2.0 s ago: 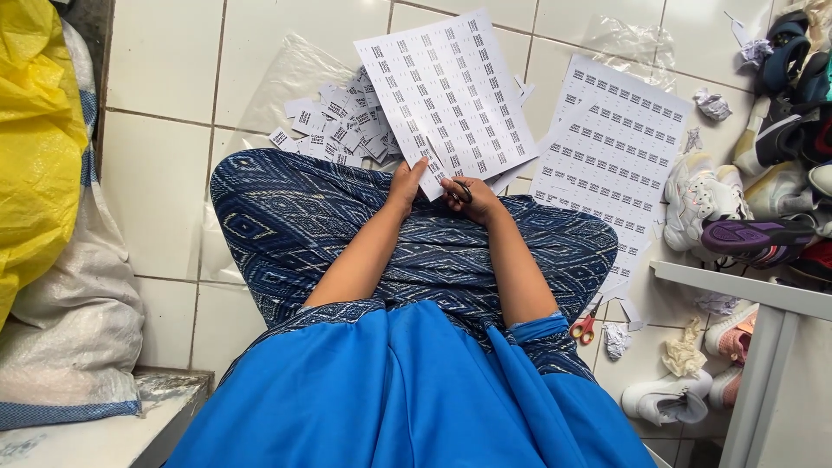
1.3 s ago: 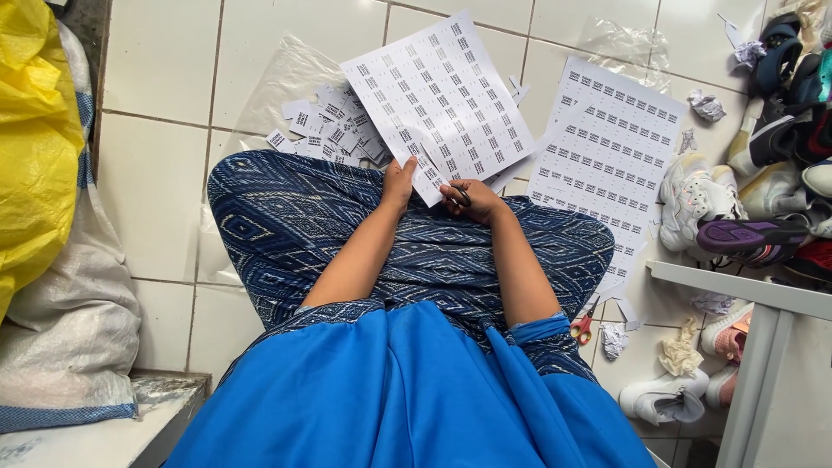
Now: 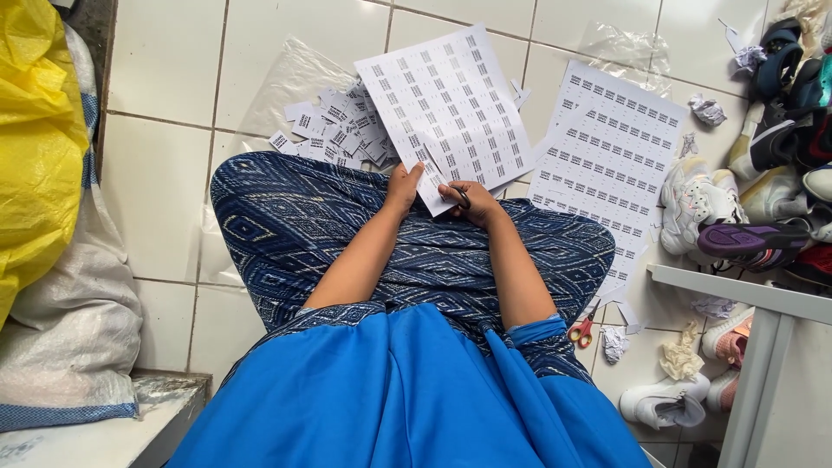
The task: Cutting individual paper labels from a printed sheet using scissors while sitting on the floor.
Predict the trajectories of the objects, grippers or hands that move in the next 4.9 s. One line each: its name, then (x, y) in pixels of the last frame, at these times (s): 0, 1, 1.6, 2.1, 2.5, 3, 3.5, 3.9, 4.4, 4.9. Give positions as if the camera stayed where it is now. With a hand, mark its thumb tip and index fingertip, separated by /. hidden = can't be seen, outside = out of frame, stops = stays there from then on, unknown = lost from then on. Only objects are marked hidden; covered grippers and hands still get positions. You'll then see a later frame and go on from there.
printed label sheet: (446, 114) (453, 121) (452, 124) (454, 132) (453, 134) (457, 139) (459, 142) (464, 143) stops
narrow strip of paper labels: hidden hidden (411, 149) (413, 151) (413, 154) (415, 155) (418, 156) (421, 157) stops

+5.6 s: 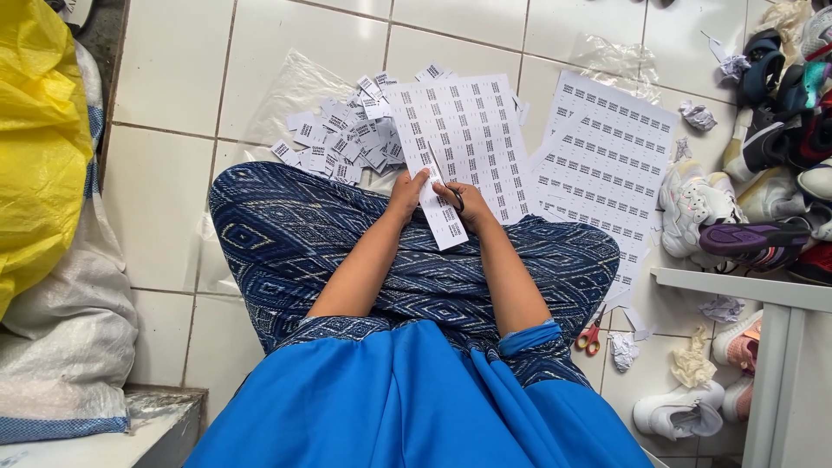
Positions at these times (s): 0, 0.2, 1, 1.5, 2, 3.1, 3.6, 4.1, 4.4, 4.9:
left hand: (428, 168)/(430, 173) (428, 168)/(429, 173) (430, 169)/(431, 175) (428, 168)/(430, 174) (428, 168)/(430, 175) (427, 167)/(429, 174) (430, 168)/(431, 176) (412, 156)/(416, 158) (415, 160)/(419, 163) (421, 163)/(424, 167)

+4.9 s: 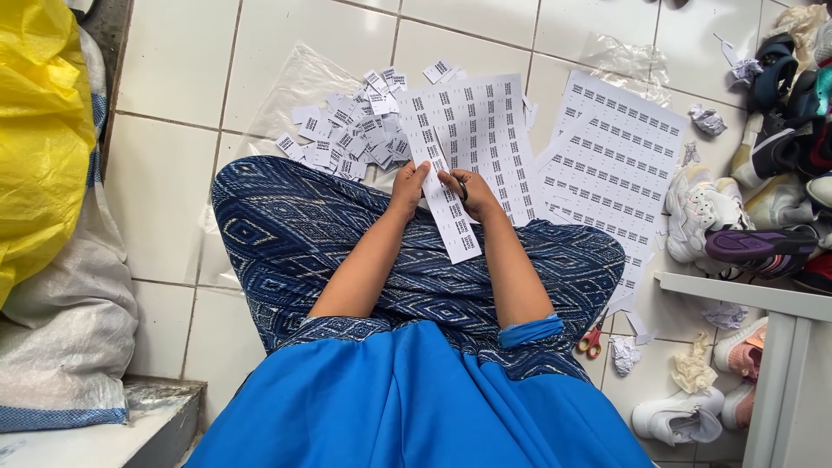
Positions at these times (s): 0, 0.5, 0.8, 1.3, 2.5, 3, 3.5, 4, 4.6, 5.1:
black-handled scissors: (451, 174) (452, 174) (452, 172) (453, 172) (453, 164) (452, 162) (450, 159) (449, 154) stops
right hand: (434, 169)/(438, 182) (434, 170)/(439, 181) (435, 169)/(441, 181) (435, 170)/(437, 178) (435, 162)/(439, 170) (433, 161)/(438, 168) (431, 158)/(437, 166) (426, 155)/(435, 165) stops

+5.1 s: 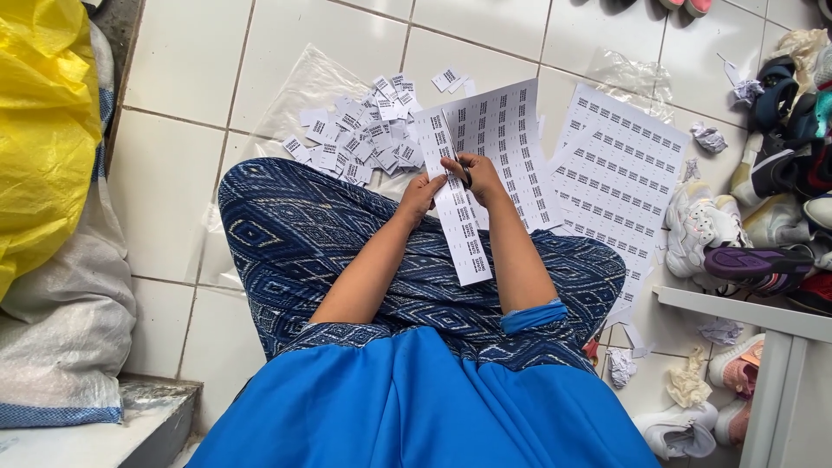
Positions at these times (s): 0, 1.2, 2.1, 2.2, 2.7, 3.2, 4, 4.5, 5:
black-handled scissors: (458, 159) (458, 154) (508, 188) (517, 183) (578, 176) (492, 200) (470, 216) (473, 215) (466, 179)
narrow strip of paper labels: (450, 195) (452, 198) (420, 157) (425, 159) (480, 172) (466, 164) stops
left hand: (446, 176)/(446, 183) (448, 180)/(447, 187) (412, 159)/(412, 167) (416, 159)/(415, 167) (408, 160)/(404, 157) (415, 174)/(402, 152) (408, 166)/(410, 153) stops
right hand: (435, 157)/(444, 167) (432, 151)/(442, 160) (481, 193)/(490, 182) (488, 195)/(499, 180) (553, 188)/(564, 169) (464, 207)/(481, 198) (454, 224)/(453, 209) (455, 225)/(453, 207) (448, 203)/(459, 179)

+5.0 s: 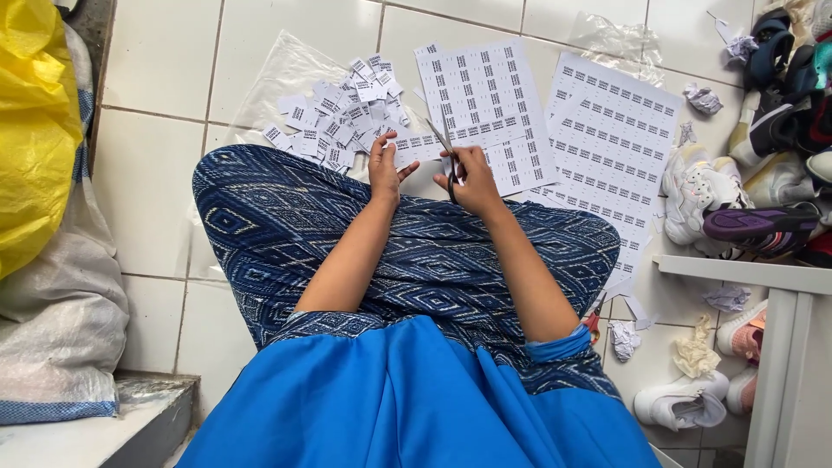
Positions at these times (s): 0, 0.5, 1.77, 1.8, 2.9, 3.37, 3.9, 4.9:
black-handled scissors: (450, 153) (441, 116) (456, 183) (455, 183) (453, 185) (460, 181) stops
narrow strip of paper labels: (456, 140) (439, 148) (458, 141) stops
right hand: (433, 179)/(442, 155) (453, 139)/(448, 110) (436, 205)/(446, 189) (436, 205)/(446, 189) (433, 209)/(445, 193) (444, 202)/(450, 182) stops

